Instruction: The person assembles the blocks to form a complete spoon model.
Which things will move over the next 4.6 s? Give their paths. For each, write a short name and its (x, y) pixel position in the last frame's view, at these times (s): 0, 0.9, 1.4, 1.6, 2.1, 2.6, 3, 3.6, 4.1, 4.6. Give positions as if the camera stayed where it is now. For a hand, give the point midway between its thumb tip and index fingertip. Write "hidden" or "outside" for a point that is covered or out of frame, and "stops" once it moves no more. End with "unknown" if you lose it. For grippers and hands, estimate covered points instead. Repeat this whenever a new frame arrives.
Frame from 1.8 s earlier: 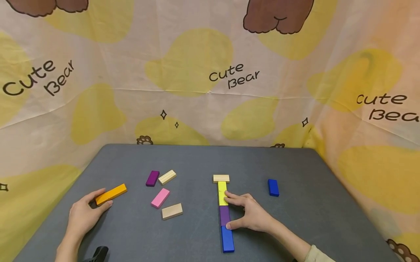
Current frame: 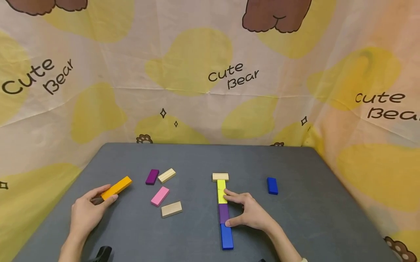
long orange block: (116, 188) (196, 171) (210, 162) (214, 164) (220, 167) (222, 169) stops
left hand: (111, 191) (189, 174) (204, 162) (208, 164) (213, 165) (212, 167) (212, 168) (212, 168) (210, 165) (214, 197)

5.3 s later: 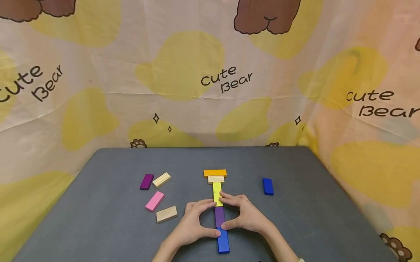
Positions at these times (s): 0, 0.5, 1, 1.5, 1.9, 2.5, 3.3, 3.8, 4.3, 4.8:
dark blue block: (268, 186) (268, 186) (268, 186) (268, 186) (268, 187) (268, 186) (267, 188) (266, 188) (254, 183) (232, 164)
right hand: (216, 212) (217, 212) (221, 204) (264, 184) (266, 187) (267, 188) (265, 189) (265, 189) (252, 185) (231, 166)

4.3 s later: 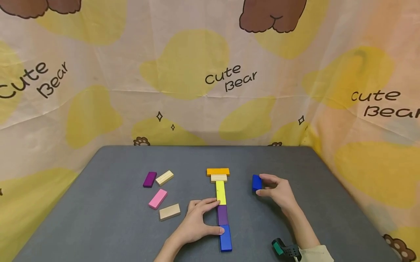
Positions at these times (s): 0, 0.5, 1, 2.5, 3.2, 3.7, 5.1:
dark blue block: (257, 183) (236, 163) (232, 163) (227, 163) stops
right hand: (256, 184) (234, 165) (230, 163) (227, 162) (227, 163) (227, 163) (227, 182)

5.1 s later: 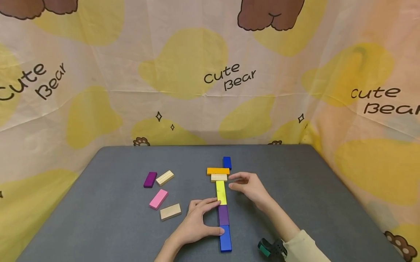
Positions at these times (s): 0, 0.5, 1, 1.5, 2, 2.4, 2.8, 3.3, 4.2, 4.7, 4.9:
right hand: (227, 182) (225, 215) (221, 222) stops

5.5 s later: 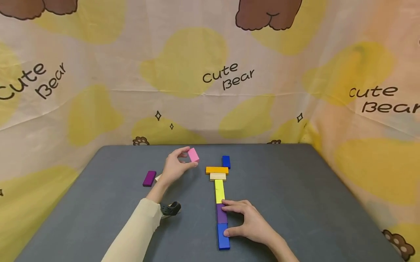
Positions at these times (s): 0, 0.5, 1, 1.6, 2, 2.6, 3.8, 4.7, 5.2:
pink block: (193, 155) (205, 158) (204, 161) stops
left hand: (191, 156) (202, 158) (201, 161) (202, 161) (202, 162) (200, 162) (163, 211) stops

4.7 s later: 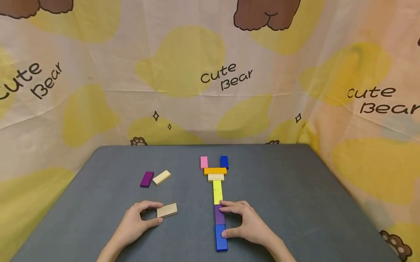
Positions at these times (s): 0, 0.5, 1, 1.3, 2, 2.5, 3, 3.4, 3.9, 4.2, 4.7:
plain tan wooden block: (167, 211) (167, 210) (167, 209) (166, 207) (195, 169) (212, 161) (214, 163) stops
left hand: (161, 213) (161, 212) (160, 212) (160, 210) (189, 172) (207, 162) (207, 162) stops

